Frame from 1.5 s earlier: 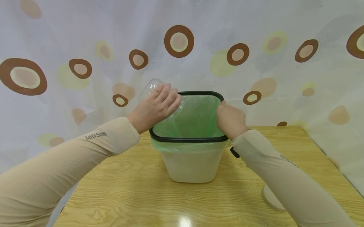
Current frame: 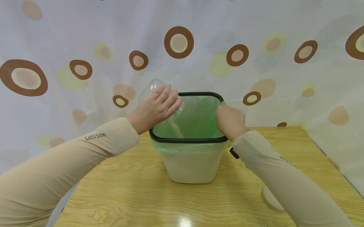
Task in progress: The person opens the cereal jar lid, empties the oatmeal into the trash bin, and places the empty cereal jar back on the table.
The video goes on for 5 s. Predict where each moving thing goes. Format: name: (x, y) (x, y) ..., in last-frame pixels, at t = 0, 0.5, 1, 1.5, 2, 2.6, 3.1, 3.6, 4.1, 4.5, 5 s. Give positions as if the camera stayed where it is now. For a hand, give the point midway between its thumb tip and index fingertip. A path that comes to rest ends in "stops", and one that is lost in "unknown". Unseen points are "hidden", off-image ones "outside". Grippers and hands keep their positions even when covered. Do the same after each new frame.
clear plastic cereal jar: (162, 101) (164, 102) (164, 103) (165, 103) (165, 103) (165, 104) (167, 105) stops
left hand: (176, 100) (179, 102) (179, 102) (180, 102) (180, 102) (181, 104) (182, 105) (182, 105) (183, 105) (182, 107) (182, 109)

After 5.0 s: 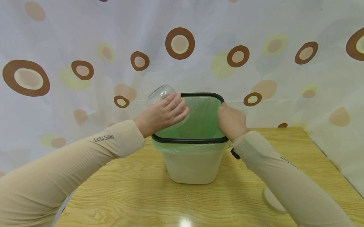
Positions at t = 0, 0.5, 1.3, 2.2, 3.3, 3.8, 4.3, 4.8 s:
left hand: (183, 110) (183, 110) (183, 111) (183, 109) (183, 104) (187, 108) (190, 109) (190, 114)

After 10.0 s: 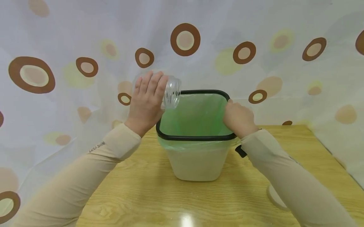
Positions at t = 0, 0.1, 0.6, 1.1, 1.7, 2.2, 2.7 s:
clear plastic cereal jar: (158, 91) (154, 91) (143, 105) (137, 116) (133, 127) (132, 135) (134, 143)
left hand: (168, 90) (165, 90) (152, 100) (146, 111) (140, 120) (139, 128) (141, 137)
right hand: (233, 106) (233, 106) (232, 110) (238, 107) (242, 111) (246, 116) (248, 120)

